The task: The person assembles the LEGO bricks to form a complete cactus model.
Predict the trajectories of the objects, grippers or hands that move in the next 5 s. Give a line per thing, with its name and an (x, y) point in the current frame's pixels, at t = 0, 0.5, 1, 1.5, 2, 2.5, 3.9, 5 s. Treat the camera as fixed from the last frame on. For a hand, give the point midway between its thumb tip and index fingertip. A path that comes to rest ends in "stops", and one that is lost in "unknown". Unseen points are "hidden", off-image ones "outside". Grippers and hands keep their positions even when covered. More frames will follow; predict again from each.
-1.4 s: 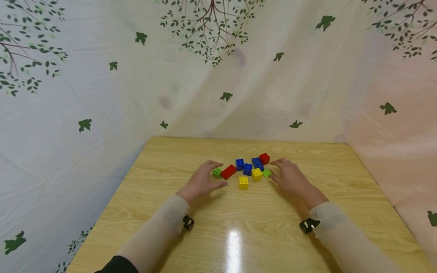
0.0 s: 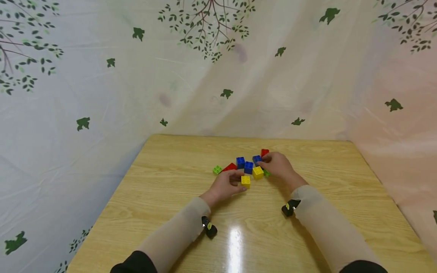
yellow square brick: (246, 181) (247, 183) (248, 183) (248, 183) (247, 185) (245, 190) (244, 197) (244, 198)
long blue brick: (257, 161) (257, 161) (259, 161) (260, 160) (265, 156) (262, 164) (249, 190) (249, 190)
left hand: (246, 181) (248, 182) (249, 183) (249, 183) (248, 187) (246, 191) (244, 195) (245, 195)
right hand: (261, 161) (259, 162) (261, 162) (261, 161) (266, 156) (260, 164) (247, 190) (244, 191)

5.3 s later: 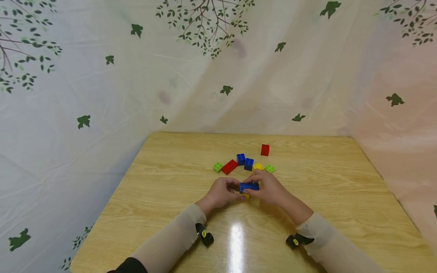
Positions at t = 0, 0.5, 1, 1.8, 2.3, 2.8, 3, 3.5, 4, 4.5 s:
yellow square brick: (245, 195) (245, 195) (245, 195) (244, 195) (241, 197) (233, 198) (230, 199) stops
long blue brick: (249, 187) (249, 187) (249, 187) (249, 188) (244, 188) (236, 190) (233, 191) stops
long red brick: (229, 167) (229, 167) (229, 167) (229, 167) (229, 167) (229, 167) (229, 167) (228, 162) (231, 157) hidden
left hand: (245, 193) (246, 192) (245, 192) (244, 192) (240, 192) (232, 194) (229, 195) (226, 196) stops
right hand: (244, 188) (244, 188) (244, 187) (246, 181) (244, 173) (231, 173) (227, 174) (223, 173) (224, 167) (220, 166)

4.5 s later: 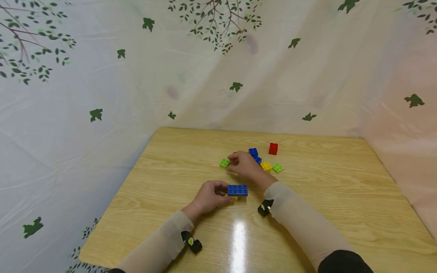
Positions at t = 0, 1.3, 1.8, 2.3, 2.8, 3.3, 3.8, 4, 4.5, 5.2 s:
yellow square brick: (234, 198) (234, 198) (235, 199) (240, 199) (244, 199) (249, 199) stops
long blue brick: (238, 190) (238, 190) (239, 190) (243, 191) (248, 191) (252, 191) (255, 192) stops
lime green square brick: (225, 163) (226, 164) (232, 163) (238, 166) (245, 170) (250, 177) (253, 182) (253, 184) stops
left hand: (233, 195) (233, 195) (234, 196) (238, 195) (243, 195) (248, 196) (251, 194) stops
right hand: (228, 163) (226, 164) (232, 163) (238, 166) (245, 171) (250, 178) (253, 183) (253, 185) stops

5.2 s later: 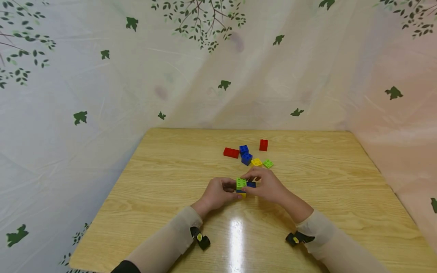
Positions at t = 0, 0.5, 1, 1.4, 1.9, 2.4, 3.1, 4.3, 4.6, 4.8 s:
left hand: (242, 191) (242, 191) (242, 191) (241, 191) (241, 190) (232, 179) (225, 162) (230, 149) (233, 150) (234, 151)

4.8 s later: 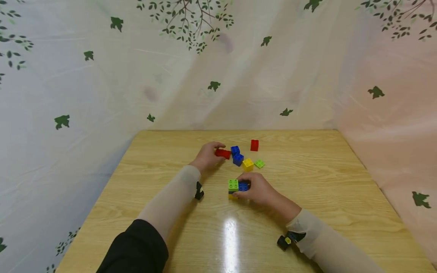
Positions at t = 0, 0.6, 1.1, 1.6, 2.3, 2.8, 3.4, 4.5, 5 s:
long red brick: (223, 154) (222, 154) (221, 154) (219, 154) (218, 156) (222, 160) (224, 166) (227, 172) (228, 178)
left hand: (226, 152) (226, 154) (224, 155) (223, 153) (223, 156) (227, 160) (229, 165) (233, 172) (234, 178)

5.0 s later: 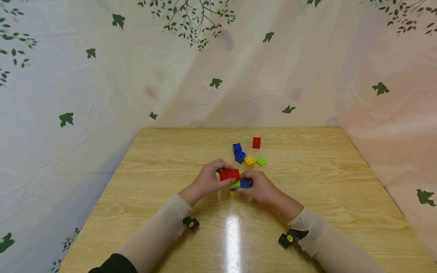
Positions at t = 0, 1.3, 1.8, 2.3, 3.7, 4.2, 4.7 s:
left hand: (236, 175) (237, 180) (236, 181) (237, 181) (229, 165) (229, 158) (231, 151)

